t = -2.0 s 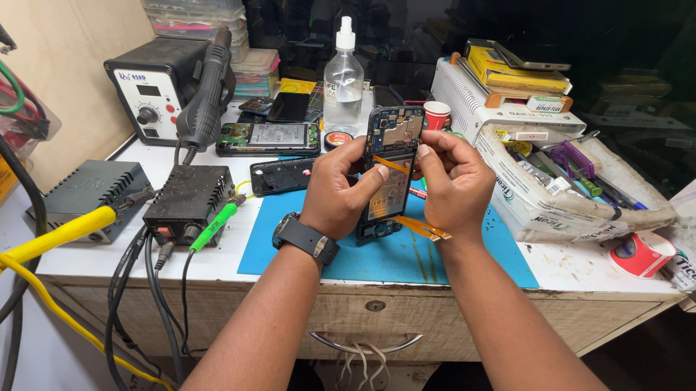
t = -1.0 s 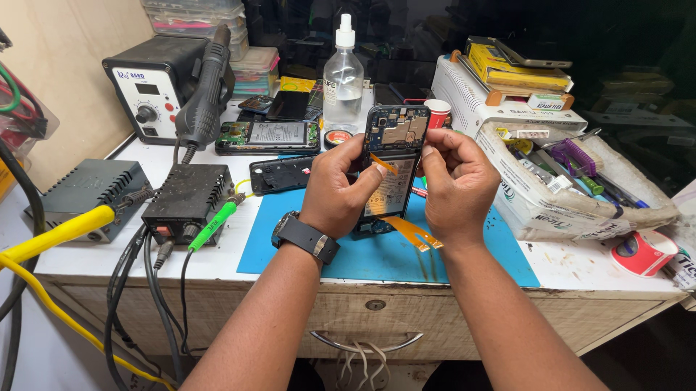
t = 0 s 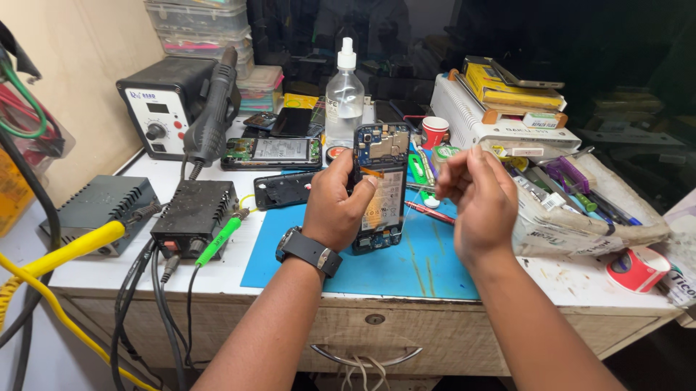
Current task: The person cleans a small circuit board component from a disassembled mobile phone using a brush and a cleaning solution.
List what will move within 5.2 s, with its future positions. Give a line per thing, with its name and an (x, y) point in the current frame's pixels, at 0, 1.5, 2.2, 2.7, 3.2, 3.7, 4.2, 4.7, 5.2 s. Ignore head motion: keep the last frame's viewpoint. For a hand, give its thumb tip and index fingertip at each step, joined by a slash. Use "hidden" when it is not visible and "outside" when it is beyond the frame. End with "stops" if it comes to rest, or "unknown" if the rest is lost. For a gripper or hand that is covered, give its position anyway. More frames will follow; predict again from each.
metal tweezers: (422, 188) (422, 188) (466, 163) (502, 143) (469, 186) (463, 180) (456, 189) (452, 199) (471, 194)
left hand: (371, 177)/(376, 164) (360, 171)/(361, 146) (363, 173)/(363, 150) stops
right hand: (481, 149)/(455, 167) (468, 148)/(460, 140) (429, 156)/(418, 140) (500, 132)/(503, 137) (458, 178)/(480, 190) (450, 174)/(473, 184) (441, 183)/(465, 190) (444, 201)/(461, 206) (465, 191)/(482, 197)

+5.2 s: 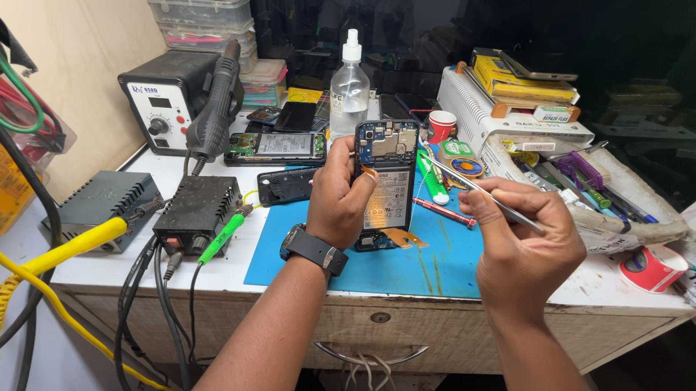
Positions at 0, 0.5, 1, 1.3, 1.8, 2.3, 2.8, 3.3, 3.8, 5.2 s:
metal tweezers: (484, 193) (468, 193) (481, 185) (483, 184) (469, 191) (484, 185) (480, 191) (490, 187) (496, 185) (475, 179)
left hand: (372, 170)/(373, 147) (374, 171)/(374, 149) (374, 171)/(379, 144) (375, 171)/(379, 143) (376, 172)/(381, 144) (377, 169)/(382, 139) (380, 172)/(384, 143) (384, 174)/(388, 138) (383, 173)/(388, 138) (378, 170)/(382, 135)
right hand: (477, 190)/(495, 196) (459, 189)/(474, 196) (472, 183)/(493, 187) (478, 184)/(498, 186) (460, 191)/(473, 195) (479, 187)/(499, 190) (470, 190)/(487, 194) (479, 186)/(500, 189) (493, 185)/(511, 188) (495, 181)/(498, 185)

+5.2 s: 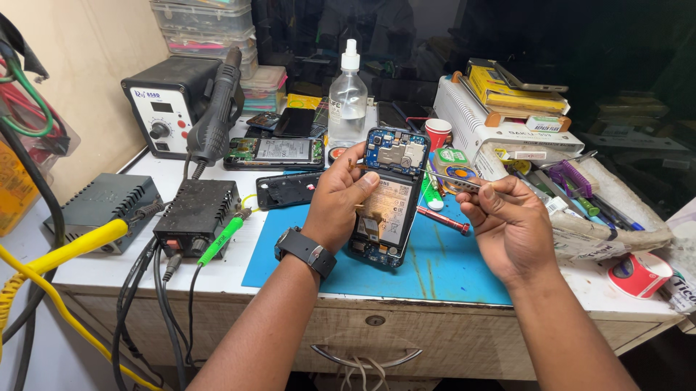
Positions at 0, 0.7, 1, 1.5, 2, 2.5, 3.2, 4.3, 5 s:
metal tweezers: (470, 185) (465, 189) (459, 191) (478, 193) (477, 194) (474, 192) (470, 190) (487, 201) (427, 230)
left hand: (375, 175)/(380, 141) (371, 176)/(377, 154) (373, 175)/(376, 157) (373, 174)/(374, 158) (372, 173)/(374, 158) (376, 176)/(379, 158) (378, 176)/(383, 158) (367, 167)/(371, 152) (371, 167)/(373, 151)
right hand: (488, 187)/(491, 191) (486, 191)/(486, 194) (482, 193)/(484, 197) (488, 194)/(495, 193) (480, 194)/(491, 194) (481, 194)/(491, 194) (485, 195)/(488, 196) (472, 193)/(470, 190) (441, 179)/(441, 156)

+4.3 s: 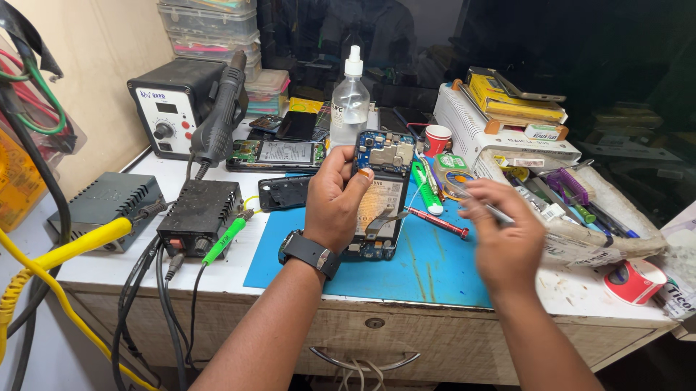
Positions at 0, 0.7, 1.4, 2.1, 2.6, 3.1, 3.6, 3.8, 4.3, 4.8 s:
opened phone body: (381, 197) (384, 193) (382, 192) (386, 193) (385, 192) (385, 193) (382, 191) (380, 192) (368, 216) (365, 231)
small blue circuit board: (386, 153) (389, 152) (391, 151) (393, 153) (394, 152) (396, 158) (452, 157) (455, 182) (457, 205) (452, 210)
metal tweezers: (485, 205) (426, 231) stops
left hand: (369, 170)/(372, 156) (373, 171)/(374, 155) (376, 175)/(374, 152) (377, 175)/(376, 153) (377, 176)/(377, 154) (376, 176)/(375, 155) (372, 173)/(373, 154) (371, 171)/(370, 151) (361, 185)/(359, 180) (354, 208)/(349, 202)
right hand: (471, 198)/(469, 195) (440, 183)/(441, 161) (409, 170)/(423, 145) (409, 164)/(420, 150) (404, 168)/(421, 150) (403, 167)/(427, 157) (463, 170)/(464, 155) (471, 202)/(473, 185) (467, 214)/(473, 197) (464, 218)/(470, 199)

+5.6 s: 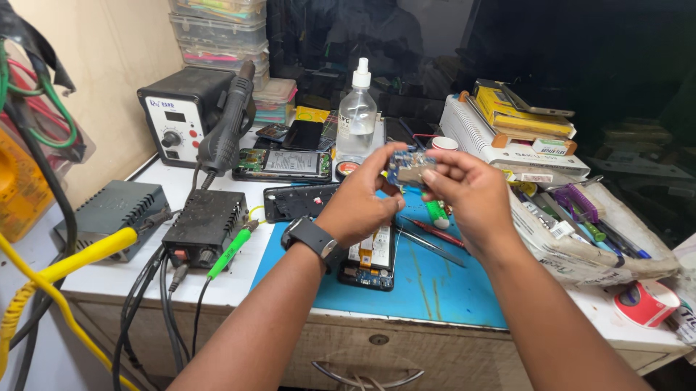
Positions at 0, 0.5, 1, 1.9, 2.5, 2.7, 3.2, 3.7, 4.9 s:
small blue circuit board: (411, 168) (403, 164) (412, 171) (414, 159) (409, 168) (412, 174) (357, 135) (360, 149) (366, 149)
toothbrush: (436, 186) (436, 186) (436, 186) (436, 186) (436, 186) (436, 186) (436, 186) hidden (418, 105)
left hand: (403, 203)/(407, 146) (395, 185)/(397, 140) (404, 174)/(403, 148) (386, 177)/(402, 156) (402, 171)/(422, 151) (402, 177)/(420, 147) (378, 152)/(341, 107) (382, 167)/(350, 115) (384, 165)/(352, 114)
right hand: (427, 176)/(425, 155) (422, 173)/(420, 151) (424, 178)/(424, 169) (425, 172)/(424, 163) (429, 173)/(433, 162) (430, 174)/(433, 159) (504, 140)/(495, 138) (421, 179)/(431, 173) (406, 91)/(397, 97)

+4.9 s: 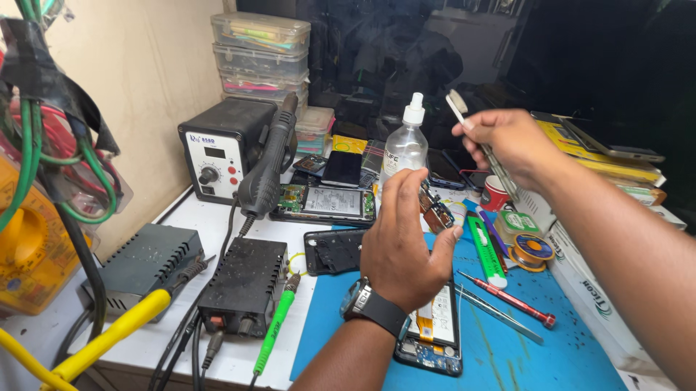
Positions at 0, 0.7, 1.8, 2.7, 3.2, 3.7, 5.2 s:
toothbrush: (482, 146) (447, 130) (444, 146) (448, 142) (442, 145) (450, 146) (510, 211)
clear spray bottle: (406, 152) (410, 157) (407, 154) (409, 153) (406, 155) (410, 152) (422, 155)
right hand: (468, 129)/(456, 135) (410, 89)/(413, 107) (424, 86)/(422, 114) (421, 85)/(423, 109) (422, 89)/(423, 115) (425, 85)/(422, 111) (501, 161)/(475, 167)

